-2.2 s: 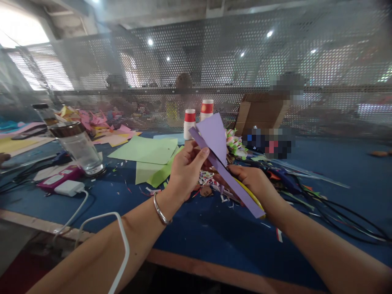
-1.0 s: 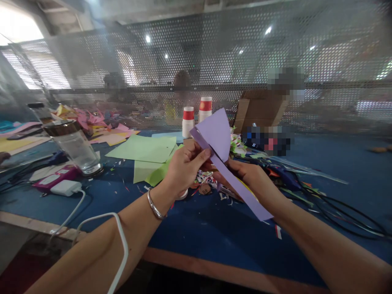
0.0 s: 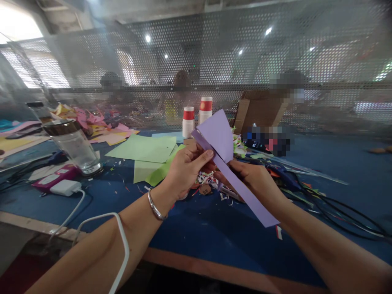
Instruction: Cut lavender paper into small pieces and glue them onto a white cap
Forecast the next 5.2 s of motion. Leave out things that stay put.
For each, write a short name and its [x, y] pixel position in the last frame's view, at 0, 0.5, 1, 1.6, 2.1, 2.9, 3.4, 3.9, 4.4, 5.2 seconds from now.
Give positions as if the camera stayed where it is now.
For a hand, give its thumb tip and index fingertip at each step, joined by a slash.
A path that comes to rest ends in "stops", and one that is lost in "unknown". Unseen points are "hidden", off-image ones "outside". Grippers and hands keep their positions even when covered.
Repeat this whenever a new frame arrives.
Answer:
lavender paper sheet: [219, 133] [216, 134] [221, 134] [217, 135] [217, 134] [216, 135] [215, 140] [210, 138] [240, 130] [247, 135]
lavender paper strip: [235, 181] [236, 182] [236, 182] [231, 183] [230, 182] [233, 182] [227, 175] [205, 170] [210, 171] [235, 193]
scissors with yellow and red handles: [227, 166] [227, 166] [229, 167] [241, 186] [240, 185] [243, 184] [243, 183] [239, 179] [245, 186] [240, 180]
left hand: [216, 152]/[212, 156] [216, 151]/[213, 155] [217, 152]/[211, 156] [216, 152]/[211, 157] [217, 153]/[213, 158] [217, 153]/[215, 156] [212, 148]/[208, 147] [200, 144]/[195, 141] [205, 143]/[197, 146] [219, 155]/[212, 161]
right hand: [219, 175]/[221, 178] [220, 176]/[220, 177] [225, 175]/[228, 183] [224, 178]/[224, 181] [219, 178]/[226, 183] [218, 176]/[226, 183] [218, 180]/[222, 183] [218, 187]/[221, 185] [221, 193]/[225, 194] [217, 172]/[222, 181]

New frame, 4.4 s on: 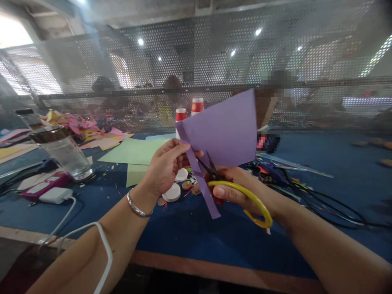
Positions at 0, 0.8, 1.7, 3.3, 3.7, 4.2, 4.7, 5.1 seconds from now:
lavender paper sheet: [225, 131] [232, 135] [228, 146] [144, 156] stops
lavender paper strip: [198, 171] [222, 192] [219, 186] [152, 148] [162, 143] [173, 144] [172, 144] [184, 150]
scissors with yellow and red handles: [230, 185] [227, 178] [225, 176] [205, 215] [205, 217] [205, 218] [205, 216] [202, 219]
left hand: [192, 144]/[185, 147] [207, 155]/[200, 161] [204, 157]/[199, 163] [143, 133]/[140, 140] [156, 136]/[153, 136] [175, 143]/[171, 139] [174, 141]/[172, 138] [186, 149]/[188, 145]
right hand: [207, 193]/[213, 193] [204, 172]/[212, 180] [204, 170]/[209, 176] [204, 217]/[199, 206] [204, 218]/[197, 209] [206, 221]/[195, 212] [208, 220]/[199, 209] [204, 211]/[195, 198]

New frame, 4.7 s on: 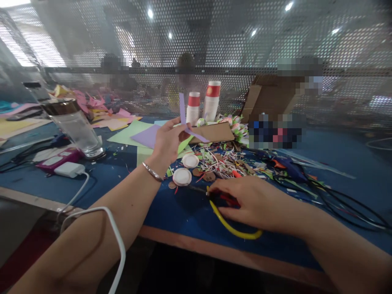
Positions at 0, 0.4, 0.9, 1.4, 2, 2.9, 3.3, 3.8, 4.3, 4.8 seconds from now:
lavender paper strip: [186, 127] [199, 135] [218, 138] [236, 149] [238, 144] [240, 151] [241, 152] [242, 150] [226, 140] [198, 141]
left hand: [188, 125]/[187, 121] [201, 134]/[204, 130] [220, 148]/[221, 147] [223, 162]/[228, 162] [243, 168]/[230, 164] [239, 173]/[232, 176] [235, 177]/[232, 178] [235, 170]/[231, 177] [219, 140]/[212, 145] [206, 136]/[200, 137]
right hand: [219, 207]/[210, 195] [217, 198]/[207, 185] [231, 163]/[227, 164] [235, 152]/[236, 154] [233, 153]/[242, 153] [240, 144]/[243, 148] [242, 144]/[245, 149] [245, 140]/[248, 146] [239, 153]/[242, 158] [257, 176]/[259, 180]

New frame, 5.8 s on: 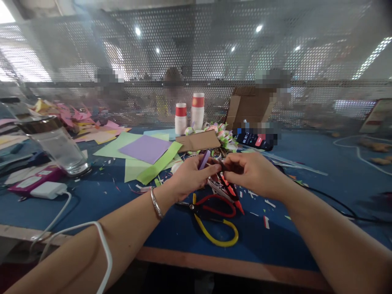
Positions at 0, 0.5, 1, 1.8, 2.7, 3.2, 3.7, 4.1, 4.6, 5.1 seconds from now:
lavender paper strip: [205, 159] [198, 149] [198, 157] [201, 159] [213, 159] [215, 164] [213, 165] [213, 165] [214, 167] [210, 180]
small dark thread snips: [225, 167] [218, 159] [224, 163] [233, 163] [243, 166] [239, 174] [235, 174] [233, 177] [233, 174] hidden
left hand: [223, 166]/[218, 166] [213, 146]/[207, 152] [202, 139]/[207, 162] [206, 141]/[208, 167] [222, 161]/[211, 180] [224, 167]/[212, 187] [223, 168]/[216, 188] [219, 171]/[217, 190] [220, 171]/[213, 188] [215, 182]/[212, 193]
right hand: [224, 175]/[230, 176] [216, 155]/[219, 164] [220, 150]/[225, 169] [224, 149]/[227, 170] [226, 149]/[228, 173] [219, 155]/[221, 178] [222, 155]/[224, 181] [219, 156]/[220, 186] [221, 157]/[225, 184] [237, 145]/[244, 174]

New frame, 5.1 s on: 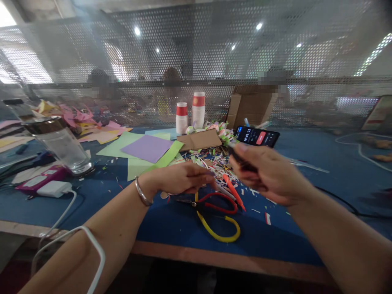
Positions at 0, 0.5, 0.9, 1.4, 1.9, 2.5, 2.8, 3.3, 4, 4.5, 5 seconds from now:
lavender paper strip: [211, 177] [216, 168] [219, 161] [219, 167] [215, 158] [215, 158] [215, 159] [214, 161] [218, 158] [218, 162] [206, 164]
small dark thread snips: [240, 160] [229, 159] [242, 146] [236, 152] hidden hidden hidden hidden hidden hidden hidden
left hand: [217, 179]/[214, 190] [225, 180]/[222, 193] [213, 163]/[212, 175] [220, 171]/[216, 178] [215, 164]/[213, 167] [211, 165]/[212, 170] [211, 165]/[212, 170] [213, 166]/[212, 172] [221, 163]/[215, 173] [221, 163]/[218, 164] [217, 156]/[212, 159]
right hand: [239, 142]/[245, 171] [212, 171]/[220, 173] [223, 154]/[230, 160] [220, 160]/[226, 166] [223, 153]/[225, 169] [219, 162]/[219, 162] [218, 164]/[221, 164] [218, 163]/[222, 167] [219, 159]/[223, 160] [216, 163]/[221, 165] [219, 156]/[220, 162]

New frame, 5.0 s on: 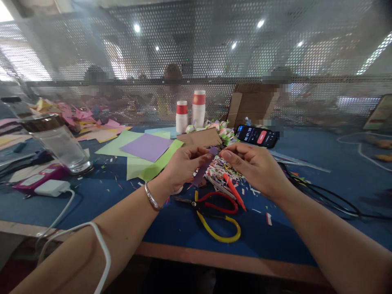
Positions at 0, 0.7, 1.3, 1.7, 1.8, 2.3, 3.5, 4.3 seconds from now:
lavender paper strip: [206, 163] [218, 166] [218, 166] [219, 166] [218, 166] [208, 163] [216, 157] [217, 158]
left hand: [217, 155]/[212, 158] [226, 159]/[221, 162] [221, 157]/[220, 161] [222, 158]/[221, 162] [223, 158]/[222, 161] [216, 154]/[213, 157] [222, 158]/[219, 160] [223, 159]/[220, 160]
right hand: [220, 155]/[221, 161] [217, 157]/[222, 164] [218, 156]/[225, 165] [220, 156]/[225, 166] [219, 156]/[226, 167] [220, 156]/[228, 167] [220, 158]/[226, 168] [220, 157]/[225, 168]

